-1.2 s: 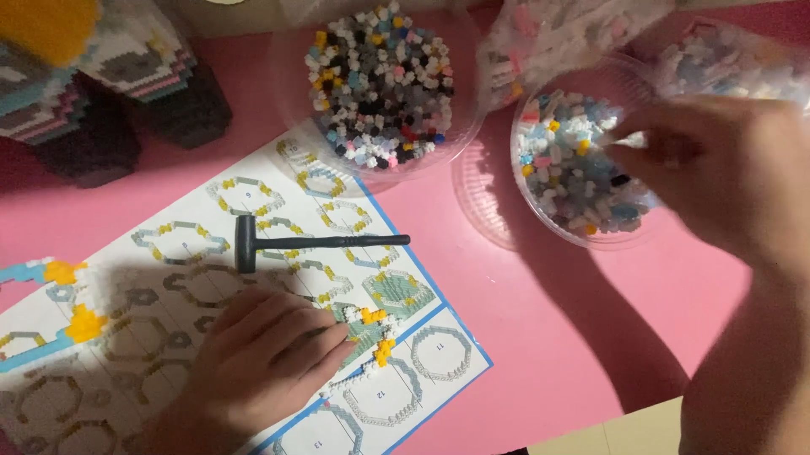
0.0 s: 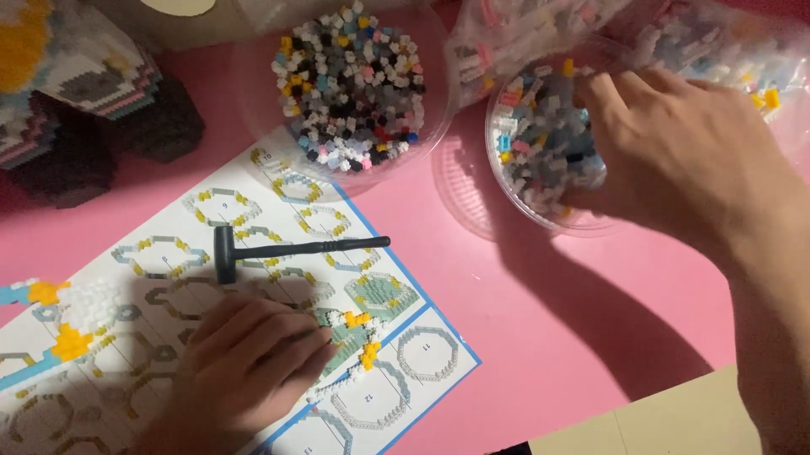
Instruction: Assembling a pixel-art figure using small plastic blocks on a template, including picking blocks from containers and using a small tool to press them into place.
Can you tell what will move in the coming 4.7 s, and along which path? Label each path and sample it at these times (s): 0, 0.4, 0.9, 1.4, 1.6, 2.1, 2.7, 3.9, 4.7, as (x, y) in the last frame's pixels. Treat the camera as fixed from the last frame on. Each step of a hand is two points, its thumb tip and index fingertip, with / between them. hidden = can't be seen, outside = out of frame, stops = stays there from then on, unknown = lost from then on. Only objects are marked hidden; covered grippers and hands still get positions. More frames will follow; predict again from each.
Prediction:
clear round tub of mostly blue, white and grey blocks: (563, 142) (565, 133) (564, 134) (566, 134) (568, 133) (583, 139) stops
left hand: (338, 333)/(318, 347) (335, 333)/(318, 345) (333, 337)/(318, 347) (338, 336)/(320, 346) (335, 335)/(318, 346) (336, 335)/(323, 342) (341, 348)/(328, 345) (338, 354)/(319, 356) (344, 345)/(330, 338)
right hand: (562, 204)/(599, 87) (594, 192)/(621, 85) (565, 167)/(504, 138) (576, 178)/(518, 184) (624, 122)/(561, 129) (596, 183)/(583, 164) (731, 206)/(725, 175) outside outside

